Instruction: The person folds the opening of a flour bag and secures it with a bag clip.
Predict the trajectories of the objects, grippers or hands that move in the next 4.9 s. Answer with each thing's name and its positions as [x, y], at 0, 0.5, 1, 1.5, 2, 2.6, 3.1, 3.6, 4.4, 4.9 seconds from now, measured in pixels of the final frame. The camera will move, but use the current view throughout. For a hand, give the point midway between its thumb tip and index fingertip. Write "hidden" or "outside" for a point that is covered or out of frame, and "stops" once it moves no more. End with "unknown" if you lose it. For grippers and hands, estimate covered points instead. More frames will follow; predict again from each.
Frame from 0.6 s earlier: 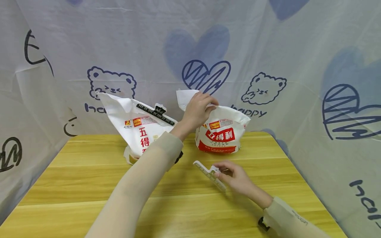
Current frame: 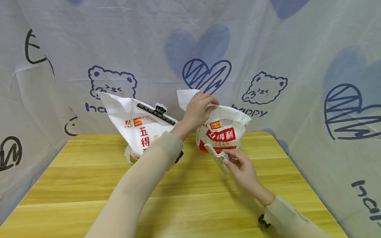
white and gold bag clip: [218, 157] [227, 146] [233, 136] [238, 130] [242, 122] [242, 110] [240, 107] [236, 109] [232, 113] [232, 111]
right hand: [220, 155] [229, 144] [236, 135] [242, 128] [245, 119] [244, 108] [242, 104] [238, 105] [233, 109] [234, 108]

